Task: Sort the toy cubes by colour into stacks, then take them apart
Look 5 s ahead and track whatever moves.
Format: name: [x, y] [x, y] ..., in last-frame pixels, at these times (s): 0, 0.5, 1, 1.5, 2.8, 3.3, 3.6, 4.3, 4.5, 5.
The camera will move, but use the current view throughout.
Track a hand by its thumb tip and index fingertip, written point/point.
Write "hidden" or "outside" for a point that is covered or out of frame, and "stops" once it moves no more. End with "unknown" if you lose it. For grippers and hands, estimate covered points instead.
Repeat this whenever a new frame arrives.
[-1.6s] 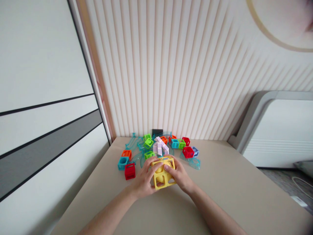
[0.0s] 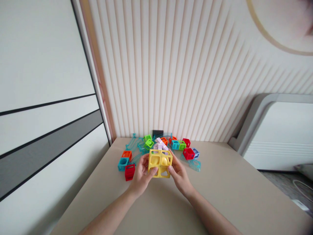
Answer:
yellow block of four joined cubes: [160, 163] [159, 165] [159, 165] [158, 159] [208, 138] [205, 136] stops
left hand: [156, 167]/[151, 155] [159, 169]/[150, 156] [158, 169]/[150, 156] [151, 166]/[148, 153] [162, 182]/[168, 183] [164, 184]/[169, 185] [162, 183]/[167, 184] [156, 173]/[162, 171] [158, 175]/[164, 164] [157, 175]/[163, 161]
right hand: [169, 166]/[168, 150] [166, 168]/[164, 154] [166, 167]/[166, 154] [157, 178]/[168, 154] [201, 142]/[219, 137] [198, 140]/[215, 137] [203, 141]/[216, 141] [163, 171]/[160, 164] [162, 172]/[161, 163] [166, 167]/[167, 167]

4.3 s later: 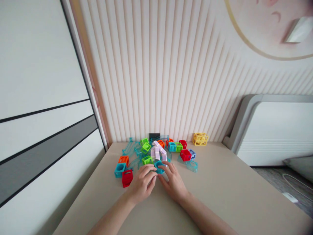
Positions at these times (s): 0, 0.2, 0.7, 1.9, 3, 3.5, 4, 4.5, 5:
teal toy cube: [159, 167] [159, 167] [164, 169] [165, 172] [163, 174] stops
red toy cube: [127, 178] [127, 178] [127, 178] [127, 178] [127, 178] [126, 181] [130, 182] [136, 179] [136, 179]
left hand: [154, 177]/[159, 175] [156, 179]/[161, 167] [155, 179]/[160, 164] [117, 172]/[125, 164] [113, 176]/[126, 165] [116, 175]/[130, 167] [121, 176]/[130, 165] [122, 176]/[130, 164] [120, 174]/[130, 167]
right hand: [160, 175]/[158, 168] [160, 175]/[158, 166] [164, 170]/[165, 170] [167, 171]/[166, 174] [166, 174]/[165, 176] stops

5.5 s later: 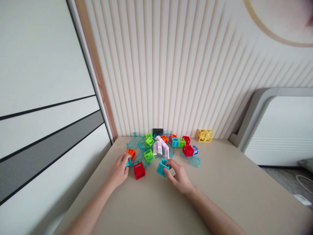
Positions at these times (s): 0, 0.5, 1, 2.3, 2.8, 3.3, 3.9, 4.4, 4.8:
teal toy cube: [163, 168] [163, 168] [163, 168] [171, 158] [167, 161] [163, 163] [162, 165] [163, 168] [164, 168]
teal toy cube: [127, 162] [126, 163] [126, 169] [156, 167] [154, 171] [154, 171] [154, 173] [154, 175] [155, 175]
left hand: [124, 166]/[131, 157] [122, 164]/[129, 155] [124, 167]/[130, 167] [151, 162]/[159, 155] [150, 165]/[156, 155] [154, 166]/[158, 155] [154, 167]/[157, 161] [155, 166]/[159, 160] [156, 167]/[159, 160]
right hand: [165, 169]/[165, 170] [164, 169]/[165, 170] [164, 169]/[164, 170] [174, 157]/[172, 162] [169, 160]/[167, 165] [166, 164]/[163, 167] [165, 165]/[161, 168] [162, 169]/[161, 174] [162, 169]/[161, 174]

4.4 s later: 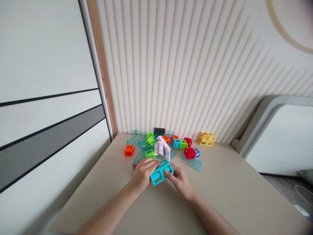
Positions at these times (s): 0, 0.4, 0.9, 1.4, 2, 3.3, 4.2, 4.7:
teal toy cube: [166, 170] [167, 170] [165, 171] [165, 170] [165, 169] [164, 169] [165, 168] [162, 165]
teal toy cube: [177, 144] [177, 144] [177, 144] [177, 144] [177, 144] [177, 141] [178, 134] [174, 152]
right hand: [165, 171]/[163, 176] [165, 171]/[163, 176] [163, 178]/[160, 175] [164, 177]/[160, 173] [179, 144]/[178, 143] [178, 143]/[180, 143] [179, 139]/[180, 138] [175, 150]/[174, 156]

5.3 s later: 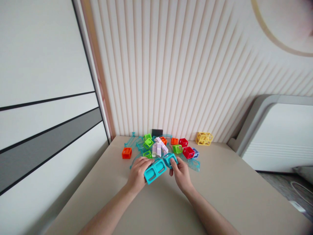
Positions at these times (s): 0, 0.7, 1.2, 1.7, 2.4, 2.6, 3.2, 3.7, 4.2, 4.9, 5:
teal toy cube: [150, 174] [150, 176] [148, 175] [148, 178] [149, 180] [148, 177] [147, 177] [147, 180] [147, 175] stops
left hand: [150, 166]/[155, 161] [153, 167]/[156, 162] [153, 171]/[156, 164] [153, 172]/[157, 163] [152, 173]/[158, 164] [153, 173]/[158, 163] [153, 173]/[158, 163] [153, 176]/[157, 164] [152, 170]/[157, 163] [151, 168]/[153, 160] [151, 168]/[154, 161]
right hand: [170, 158]/[171, 166] [169, 160]/[169, 167] [169, 166]/[166, 170] [166, 165]/[167, 175] [166, 165]/[167, 174] [165, 168]/[165, 172] [164, 170]/[164, 172] [165, 169]/[165, 172] [167, 170]/[168, 152] [166, 166]/[170, 150] [166, 165]/[170, 150]

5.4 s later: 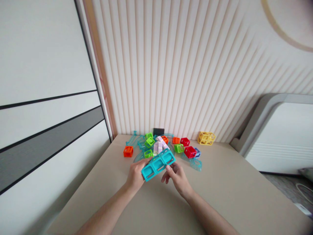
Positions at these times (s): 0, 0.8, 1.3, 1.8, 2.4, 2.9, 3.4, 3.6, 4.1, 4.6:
teal toy cube: [158, 164] [159, 166] [162, 164] [167, 165] [167, 165] [166, 166] [166, 166] [167, 166] [161, 176] [161, 175]
teal toy cube: [149, 172] [149, 173] [154, 174] [162, 176] [163, 176] [163, 176] [163, 177] [164, 177] [159, 186] [159, 184]
teal toy cube: [168, 157] [169, 159] [171, 156] [172, 154] [171, 154] [171, 154] [170, 154] [171, 154] [162, 163] [162, 160]
left hand: [152, 164]/[154, 158] [153, 166]/[156, 159] [155, 169]/[159, 159] [155, 176]/[162, 160] [154, 176]/[163, 160] [155, 176]/[163, 162] [155, 176]/[163, 160] [157, 179]/[164, 161] [159, 170]/[160, 159] [158, 168]/[159, 157]
right hand: [166, 165]/[162, 163] [165, 166]/[163, 169] [168, 163]/[165, 166] [172, 161]/[168, 161] [172, 162]/[167, 159] [172, 163]/[167, 158] [172, 163]/[167, 157] [173, 161]/[168, 158] [165, 172]/[161, 163] [165, 171]/[162, 159]

